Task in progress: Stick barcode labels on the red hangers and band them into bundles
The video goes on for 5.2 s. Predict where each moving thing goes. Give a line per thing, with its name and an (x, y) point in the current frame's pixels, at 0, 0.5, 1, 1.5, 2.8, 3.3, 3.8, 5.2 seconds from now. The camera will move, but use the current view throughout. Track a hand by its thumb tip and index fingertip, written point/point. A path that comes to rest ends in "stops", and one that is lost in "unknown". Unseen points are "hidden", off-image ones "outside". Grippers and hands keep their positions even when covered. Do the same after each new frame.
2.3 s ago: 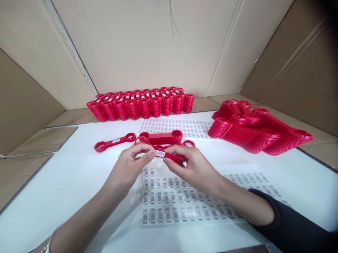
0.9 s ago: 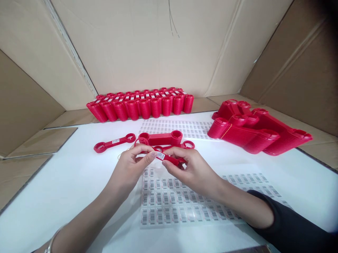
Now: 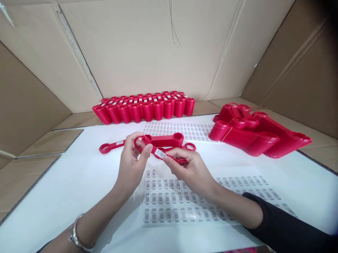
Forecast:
red double-ring plastic hanger: (160, 154) (124, 140) (117, 142) stops
red double-ring plastic hanger: hidden (173, 151) (173, 151) (173, 151) (173, 151) (171, 152) (166, 157) (162, 162)
left hand: (151, 144)/(145, 135) (130, 134)/(126, 136) (112, 139)/(108, 140) (112, 142)/(110, 142) (113, 141)/(111, 140) (143, 152)/(150, 150) (154, 172)/(155, 171) (160, 157)/(158, 164)
right hand: (163, 157)/(162, 165) (180, 139)/(170, 161) (168, 163)/(163, 171) (174, 156)/(165, 158) (177, 154)/(172, 151) (175, 154)/(172, 151) (167, 165)/(162, 168) (170, 169)/(165, 171)

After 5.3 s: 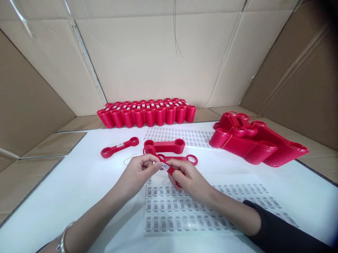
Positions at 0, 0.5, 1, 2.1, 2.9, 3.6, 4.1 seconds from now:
red double-ring plastic hanger: (166, 167) (166, 167) (165, 167) (123, 155) (120, 145) stops
red double-ring plastic hanger: (177, 159) (177, 159) (177, 159) (177, 159) (177, 159) (171, 162) (170, 162)
left hand: (163, 162)/(161, 168) (164, 162)/(162, 168) (163, 164)/(160, 168) (138, 154)/(135, 158) (120, 146)/(118, 150) (156, 166)/(159, 154) (156, 167)/(160, 157)
right hand: (172, 174)/(167, 177) (170, 174)/(166, 177) (161, 167)/(170, 180) (174, 152)/(172, 156) (177, 162)/(172, 160) (174, 163)/(170, 161) (173, 161)/(170, 162)

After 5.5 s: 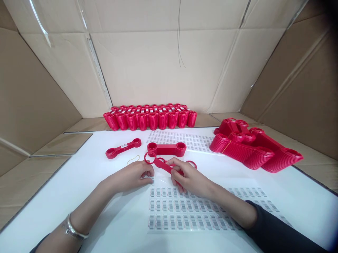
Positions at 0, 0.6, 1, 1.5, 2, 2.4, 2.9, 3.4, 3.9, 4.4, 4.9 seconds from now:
red double-ring plastic hanger: (166, 167) (164, 165) (164, 166) (164, 166) (165, 165) (163, 163) (164, 165) (119, 139) (124, 145) stops
left hand: (153, 180)/(152, 181) (162, 163)/(158, 168) (164, 161)/(160, 165) (163, 161)/(161, 165) (163, 161)/(162, 166) (164, 162)/(157, 155) (162, 165)/(163, 158) (122, 142)/(122, 141) (125, 148)/(123, 149) (127, 143)/(132, 142) (166, 169)/(168, 159)
right hand: (171, 172)/(166, 171) (169, 171)/(164, 170) (170, 171)/(165, 171) (170, 170)/(165, 170) (165, 165)/(166, 170) (165, 165)/(166, 170) (171, 169)/(165, 170) (177, 157)/(173, 156) (178, 163)/(173, 164) (181, 165)/(179, 167) (177, 170)/(176, 167)

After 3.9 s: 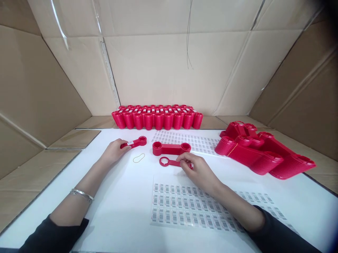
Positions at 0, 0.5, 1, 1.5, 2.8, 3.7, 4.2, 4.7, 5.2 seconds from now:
red double-ring plastic hanger: (177, 163) (178, 163) (177, 164) (236, 154) (198, 146) (192, 150) (190, 150) (205, 150) (205, 149)
red double-ring plastic hanger: hidden hidden hidden (235, 152) (202, 146) (196, 150) (197, 151) (213, 150) (214, 149)
sheet of barcode labels: (214, 203) (214, 203) (214, 203) (214, 203) (155, 177) (155, 173) (152, 174) (158, 175) (158, 174)
left hand: (131, 145)/(129, 146) (134, 140)/(138, 139) (170, 168)/(172, 158) (176, 164)/(181, 150) (192, 174)/(190, 165) (189, 169)/(186, 159) (187, 165)/(183, 161) (186, 168)/(181, 160) (178, 163)/(173, 159)
right hand: (183, 162)/(177, 163) (185, 165)/(183, 167) (181, 169)/(180, 166) (236, 164)/(238, 170) (199, 158)/(197, 160) (189, 164)/(192, 159) (189, 163)/(191, 164) (197, 161)/(196, 161) (198, 159)/(196, 157)

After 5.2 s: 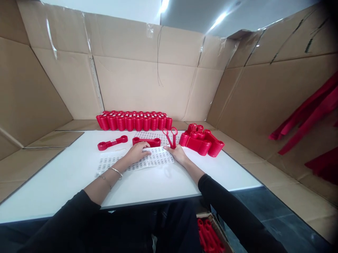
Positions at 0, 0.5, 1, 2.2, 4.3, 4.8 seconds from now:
red double-ring plastic hanger: (169, 140) (173, 140) (182, 138) (180, 138) (151, 142) (156, 145)
red double-ring plastic hanger: (174, 140) (178, 140) (187, 139) (185, 140) (155, 140) (161, 142)
sheet of barcode labels: (136, 161) (140, 162) (145, 162) (150, 156) (118, 164) (124, 152)
left hand: (152, 152)/(149, 150) (149, 152)/(146, 152) (139, 159)/(139, 151) (133, 150)/(131, 152) (151, 153)/(153, 151) (151, 156)/(153, 153)
right hand: (164, 147)/(164, 147) (167, 147)/(169, 147) (176, 145)/(176, 147) (174, 144)/(174, 145) (147, 148)/(145, 149) (159, 148)/(157, 149)

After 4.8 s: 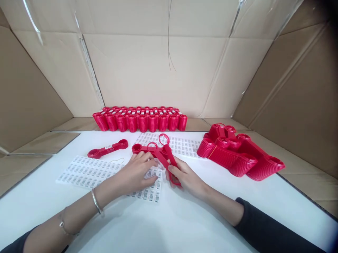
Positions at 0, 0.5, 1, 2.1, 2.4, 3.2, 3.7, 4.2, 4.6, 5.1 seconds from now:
red double-ring plastic hanger: (163, 160) (162, 160) (159, 165) (159, 166) (155, 165) (153, 179) (153, 187) stops
red double-ring plastic hanger: (171, 155) (174, 156) (173, 160) (173, 161) (174, 163) (166, 165) (165, 166) (163, 164) (161, 167) (161, 167)
left hand: (155, 176)/(158, 169) (159, 172)/(157, 176) (161, 164)/(158, 169) (160, 166)/(158, 172) (160, 167)/(151, 150) (151, 165)/(151, 167) (154, 172)/(155, 174) (155, 171)/(155, 177) (158, 164)/(157, 170) (159, 163)/(157, 169)
right hand: (167, 165)/(164, 166) (167, 163)/(166, 168) (166, 172)/(165, 176) (160, 169)/(163, 177) (160, 171)/(162, 180) (158, 180)/(164, 184) (158, 176)/(160, 176) (162, 168)/(165, 172) (160, 172)/(159, 174) (161, 170)/(161, 177)

